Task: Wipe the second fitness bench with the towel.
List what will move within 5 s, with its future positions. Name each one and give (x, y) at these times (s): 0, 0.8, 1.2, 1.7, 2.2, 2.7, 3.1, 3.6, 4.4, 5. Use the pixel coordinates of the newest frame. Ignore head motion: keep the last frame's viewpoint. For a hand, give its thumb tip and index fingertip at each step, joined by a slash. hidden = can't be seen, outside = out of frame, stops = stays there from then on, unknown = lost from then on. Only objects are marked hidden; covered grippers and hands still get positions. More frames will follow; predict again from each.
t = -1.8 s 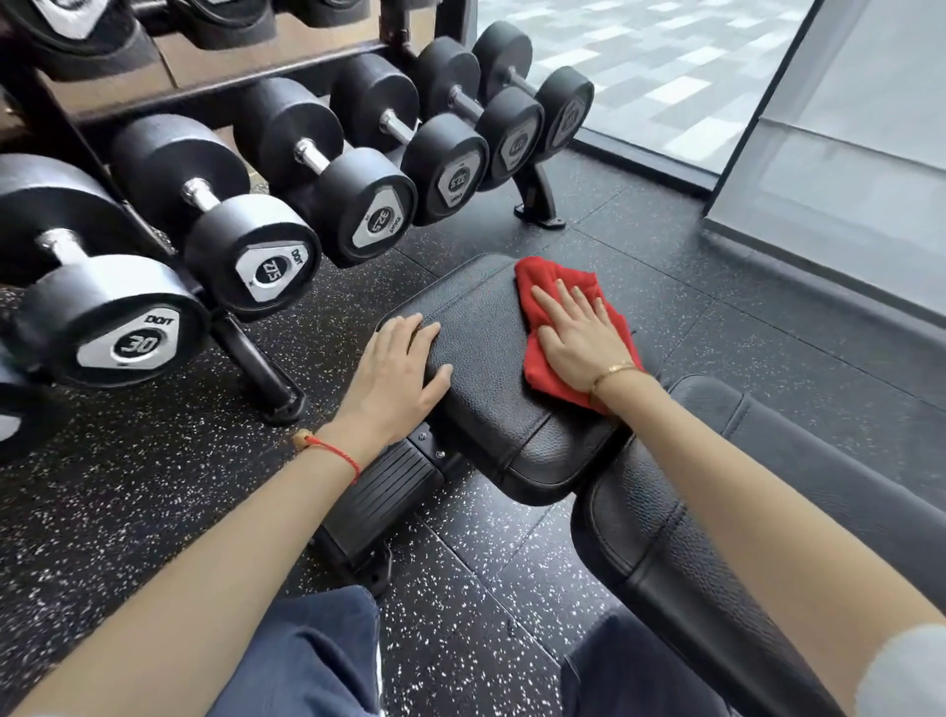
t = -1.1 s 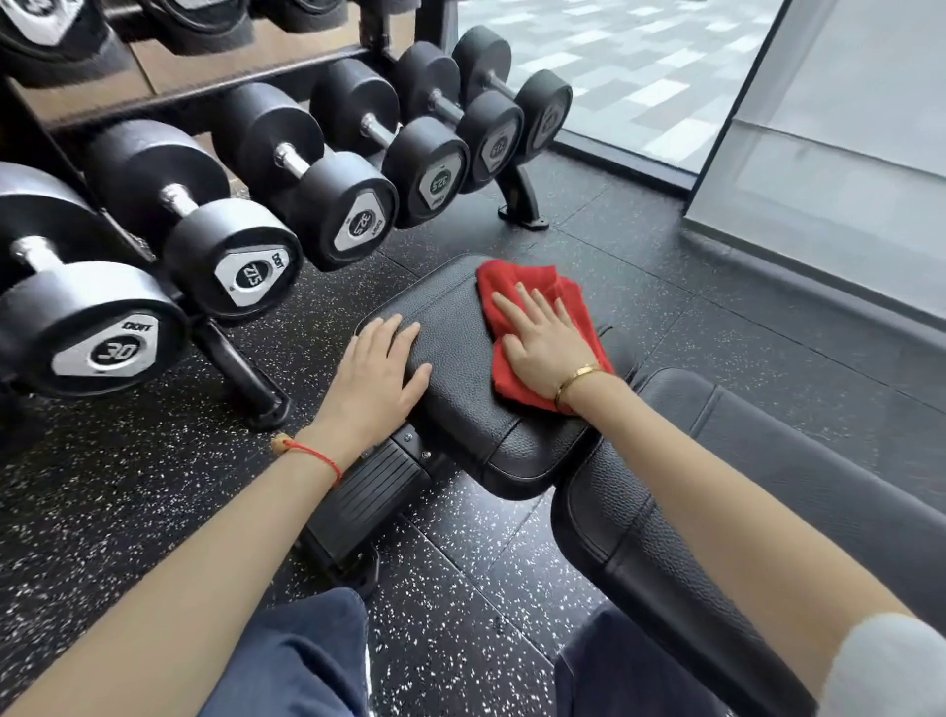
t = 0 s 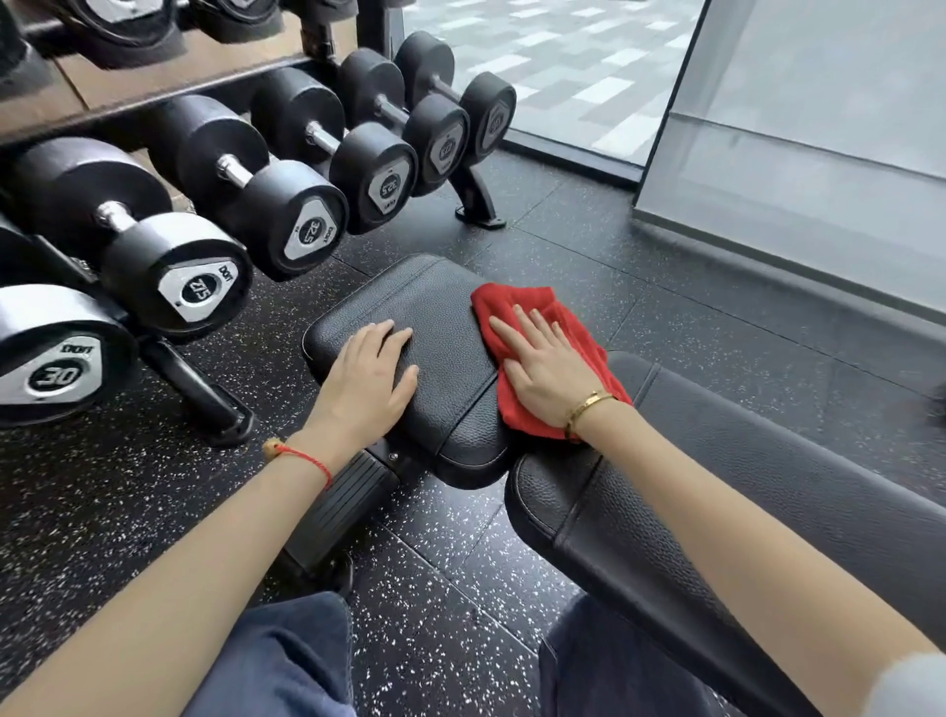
red towel: (544, 359) (431, 370) (449, 313) (525, 353) (615, 407) (641, 421) (646, 498) (596, 464) (750, 478) outside
left hand: (411, 367)/(401, 328) (343, 356)/(332, 316) (386, 363)/(378, 320) (415, 370)/(406, 332) (475, 377)/(468, 342) (472, 382)/(466, 346) (491, 383)/(489, 356) (490, 387)/(497, 350) (612, 454)/(616, 409) (660, 487)/(644, 437)
right hand: (507, 357)/(495, 311) (399, 379)/(370, 336) (414, 318)/(403, 277) (492, 359)/(477, 313) (581, 403)/(566, 355) (604, 415)/(594, 364) (599, 510)/(577, 443) (556, 467)/(532, 416) (700, 467)/(698, 408) (881, 557)/(899, 494)

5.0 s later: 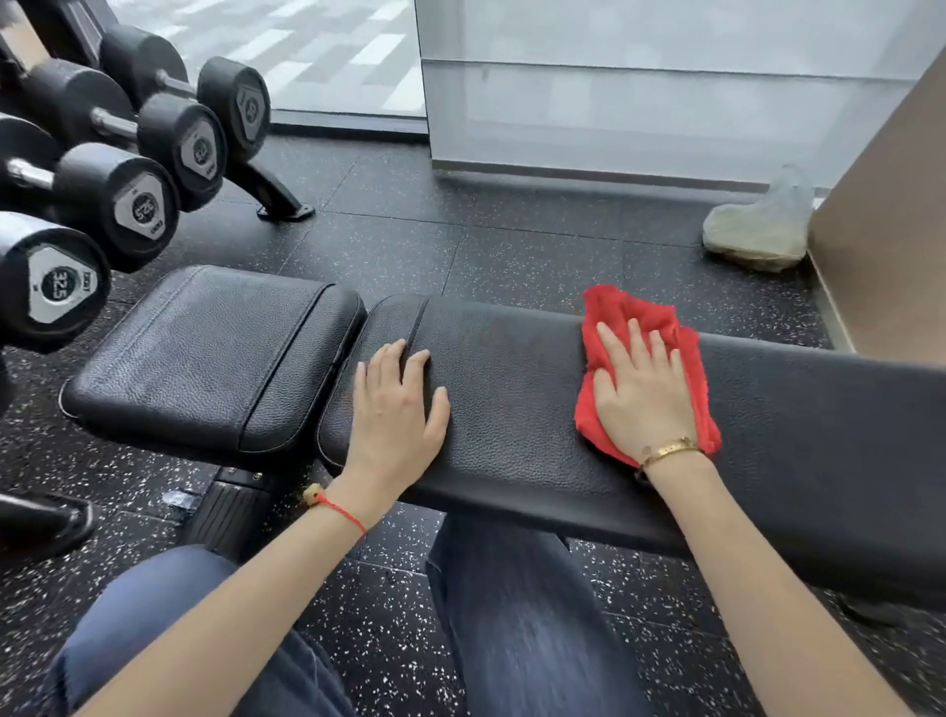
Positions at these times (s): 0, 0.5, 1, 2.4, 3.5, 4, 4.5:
red towel: (645, 375) (694, 432) (678, 436) (615, 402) (713, 438) (813, 464) (868, 489)
left hand: (439, 391)/(419, 356) (509, 386)/(493, 350) (509, 387)/(493, 350) (509, 384)/(494, 349) (512, 391)/(502, 353) (685, 421)/(674, 376) (696, 429)/(678, 391)
right hand: (602, 374)/(604, 324) (650, 432)/(640, 375) (631, 441)/(620, 382) (569, 408)/(555, 351) (670, 432)/(663, 375) (767, 447)/(773, 390) (820, 469)/(838, 414)

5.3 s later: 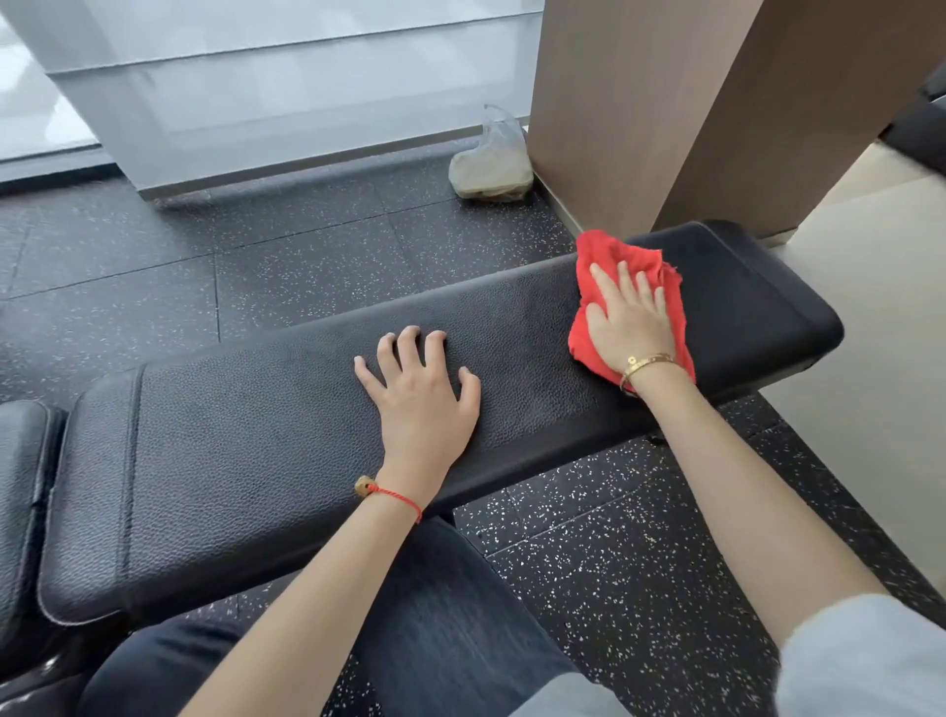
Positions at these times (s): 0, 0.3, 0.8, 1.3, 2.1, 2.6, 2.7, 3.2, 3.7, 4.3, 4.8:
red towel: (630, 310) (512, 326) (416, 350) (448, 340) (303, 380) (398, 342) (355, 364) (497, 384) (460, 419) (382, 386) (380, 387)
left hand: (461, 370)/(437, 344) (457, 372)/(438, 340) (268, 430)/(237, 401) (267, 429)/(238, 402) (202, 450)/(182, 422) (203, 452)/(185, 423) (204, 451)/(187, 422) (205, 455)/(186, 422) (269, 430)/(257, 397) stops
right hand: (596, 303)/(597, 263) (479, 328)/(466, 283) (377, 361)/(355, 314) (406, 346)/(392, 300) (261, 396)/(232, 348) (353, 349)/(342, 302) (311, 377)/(292, 328) (460, 391)/(443, 340) (423, 432)/(394, 380) (332, 402)/(319, 348) (385, 379)/(423, 329)

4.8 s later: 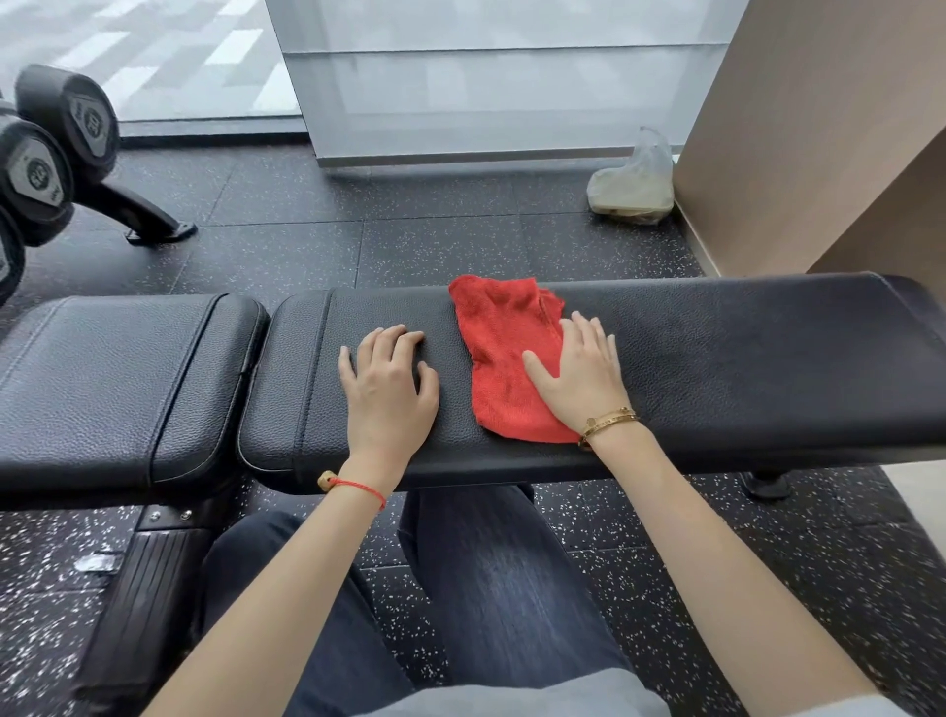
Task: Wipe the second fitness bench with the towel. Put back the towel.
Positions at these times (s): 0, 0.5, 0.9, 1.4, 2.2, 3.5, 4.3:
red towel: (517, 358) (508, 356) (490, 363) (456, 330) hidden hidden hidden
left hand: (421, 366)/(416, 337) (421, 368)/(415, 337) (414, 365)/(410, 335) (339, 345)/(337, 321) unknown
right hand: (527, 350)/(567, 316) (521, 339)/(536, 324) (498, 334)/(512, 321) (451, 288)/(468, 274) unknown

